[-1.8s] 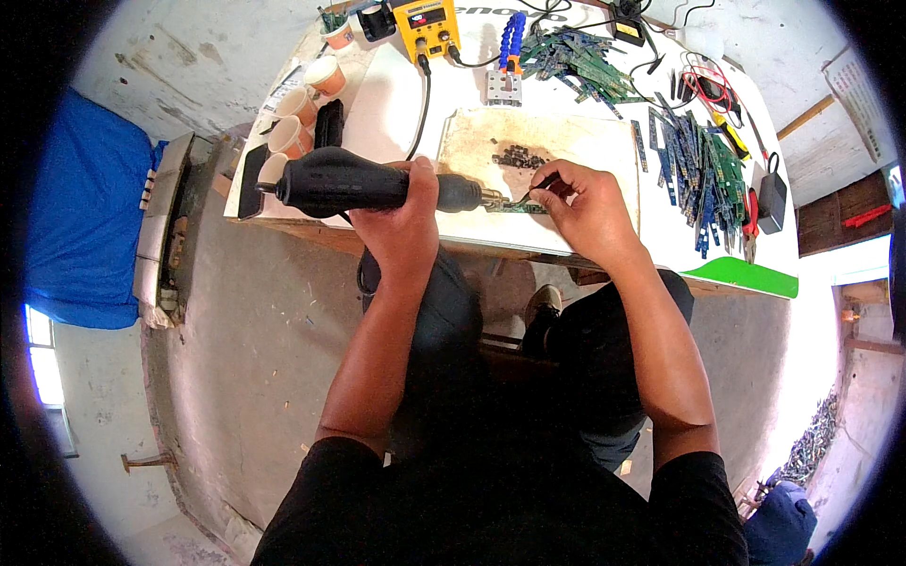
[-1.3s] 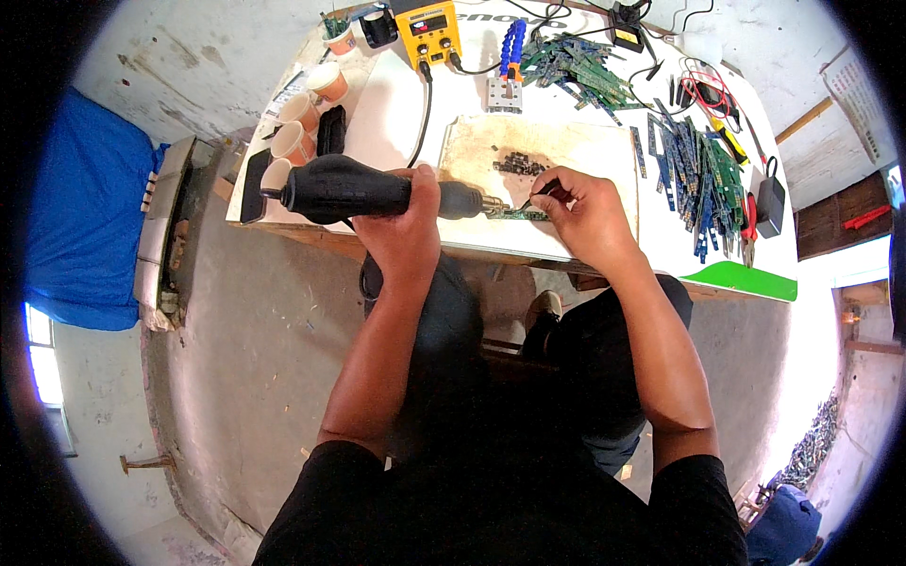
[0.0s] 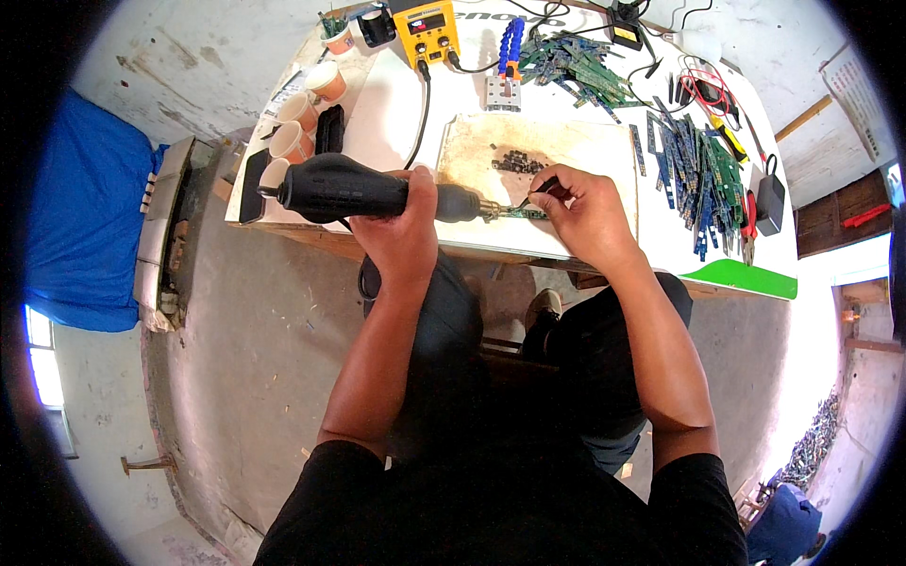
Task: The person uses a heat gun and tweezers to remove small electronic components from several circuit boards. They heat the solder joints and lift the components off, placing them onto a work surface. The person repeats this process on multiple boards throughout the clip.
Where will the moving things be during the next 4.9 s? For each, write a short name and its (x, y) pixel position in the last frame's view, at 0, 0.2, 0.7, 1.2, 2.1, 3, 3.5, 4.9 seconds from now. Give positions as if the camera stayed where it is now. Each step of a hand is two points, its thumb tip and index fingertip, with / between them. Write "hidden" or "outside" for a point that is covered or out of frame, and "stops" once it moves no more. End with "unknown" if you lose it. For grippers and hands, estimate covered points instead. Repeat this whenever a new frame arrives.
black tweezers: (538, 191) (538, 192) (540, 192) (540, 193) (540, 191) (540, 191) (540, 191) (556, 167)
right hand: (538, 201)/(537, 188) (539, 202)/(538, 189) (539, 203)/(538, 189) (538, 204)/(535, 191) (538, 201)/(537, 189) (538, 200)/(537, 190) (538, 201)/(537, 190) (550, 178)/(553, 166)

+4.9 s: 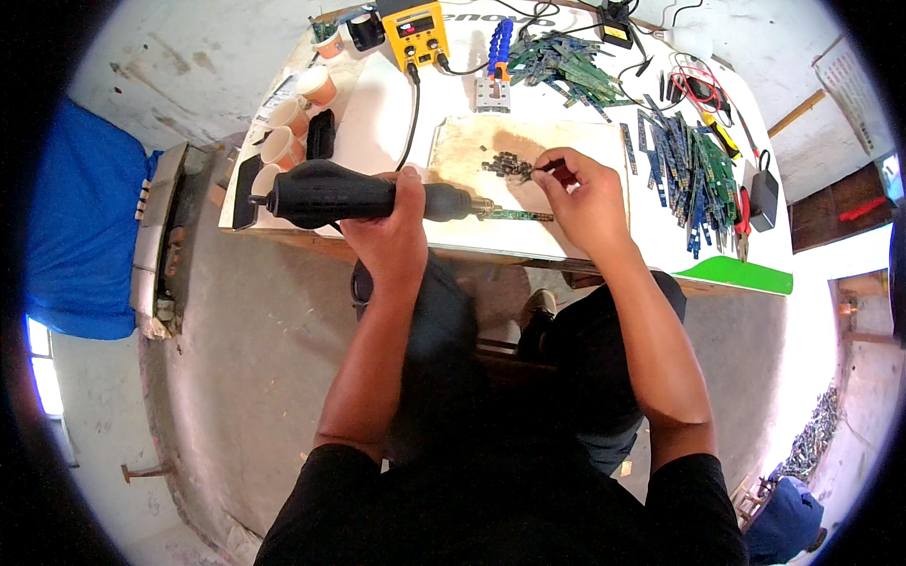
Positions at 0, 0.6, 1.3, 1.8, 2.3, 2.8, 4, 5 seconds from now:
black heat gun: (371, 197) (393, 191) stops
black tweezers: (546, 167) (559, 200) stops
left hand: (405, 173)/(408, 176) (439, 173)/(438, 178) (443, 175)/(442, 179) (443, 172)/(443, 179) (445, 172)/(445, 180) (438, 172)/(439, 176) stops
right hand: (541, 179)/(543, 166) (556, 209)/(557, 198) stops

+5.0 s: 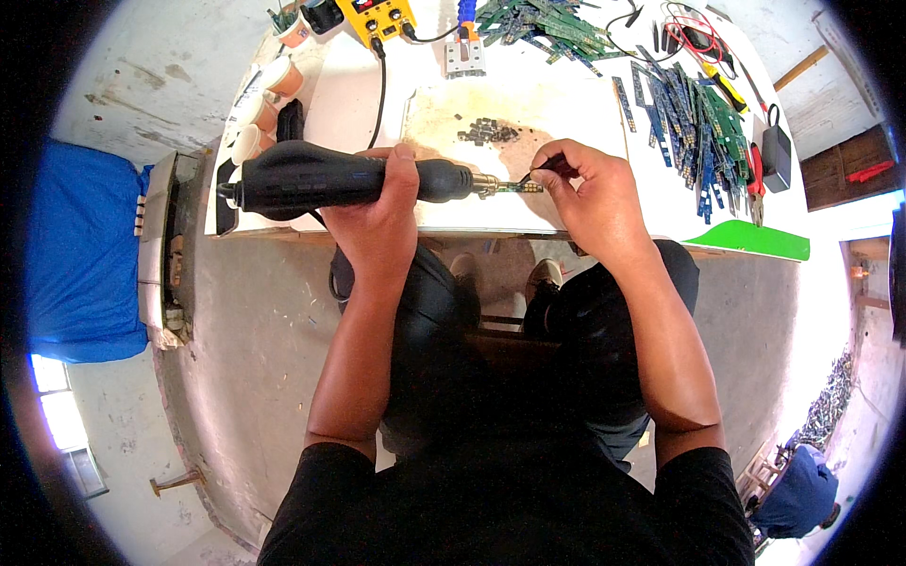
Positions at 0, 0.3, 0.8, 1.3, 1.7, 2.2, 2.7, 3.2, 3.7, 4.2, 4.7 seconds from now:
black heat gun: (358, 180) (355, 181) (360, 182) (373, 184) (374, 184) (377, 184) (375, 183) stops
black tweezers: (545, 167) (544, 149) (563, 162) stops
left hand: (402, 152)/(403, 156) (390, 149)/(391, 152) (403, 154)/(400, 156) (423, 158)/(419, 159) (424, 161)/(419, 161) (428, 160)/(423, 161) (427, 160)/(421, 160) (420, 158)/(419, 159) (415, 157)/(417, 158) (422, 159)/(420, 160) (408, 154)/(411, 158)
right hand: (540, 178)/(542, 165) (541, 159)/(543, 145) (557, 170)/(561, 158) (552, 181)/(554, 167) stops

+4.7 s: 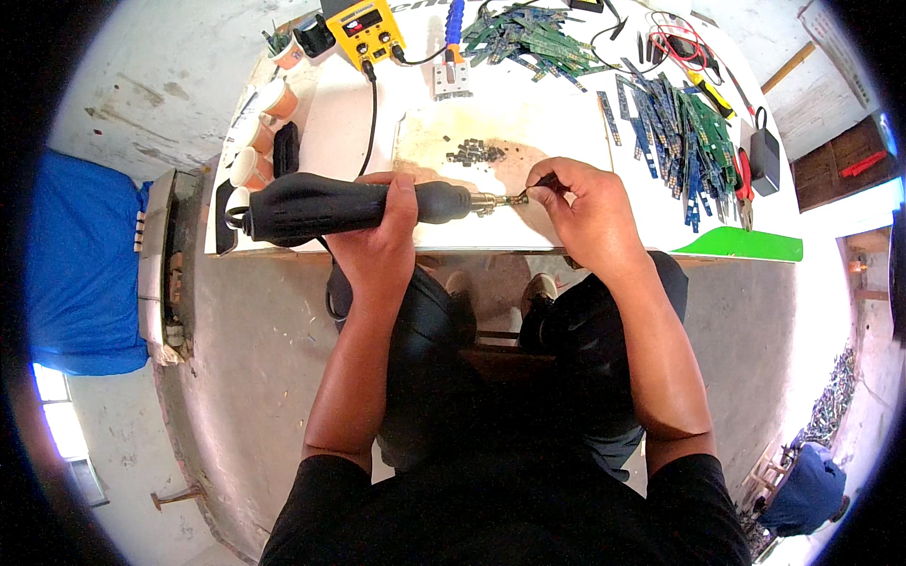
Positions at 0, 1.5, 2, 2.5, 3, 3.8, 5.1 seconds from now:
black heat gun: (360, 205) (380, 181) (383, 199) (381, 199) (385, 197) (378, 203) (376, 199)
black tweezers: (541, 183) (572, 173) (572, 183) stops
left hand: (396, 178)/(401, 180) (435, 159)/(431, 162) (428, 171)/(422, 169) (422, 171)/(419, 171) (431, 170)/(425, 169) (422, 173)/(418, 173) (420, 172)/(417, 172)
right hand: (539, 196)/(537, 184) (570, 180)/(573, 171) (571, 188)/(572, 176) (574, 187)/(575, 180) (573, 188)/(575, 180) (567, 191)/(567, 180) (566, 192)/(567, 180)

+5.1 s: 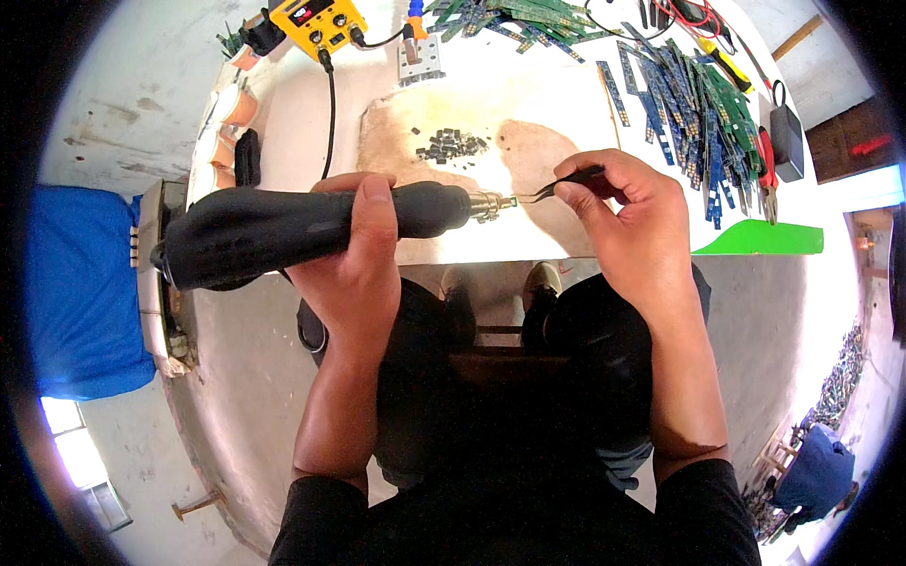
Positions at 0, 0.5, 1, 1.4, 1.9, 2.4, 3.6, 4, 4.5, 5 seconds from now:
left hand: (376, 186)/(375, 183) (372, 181)/(382, 181) (383, 187)/(379, 184) (372, 188)/(373, 185) (368, 186)/(372, 186) (374, 185)/(372, 183) (360, 189)/(370, 189) (366, 191)/(365, 191) (363, 193)/(367, 191) (356, 189)/(370, 189)

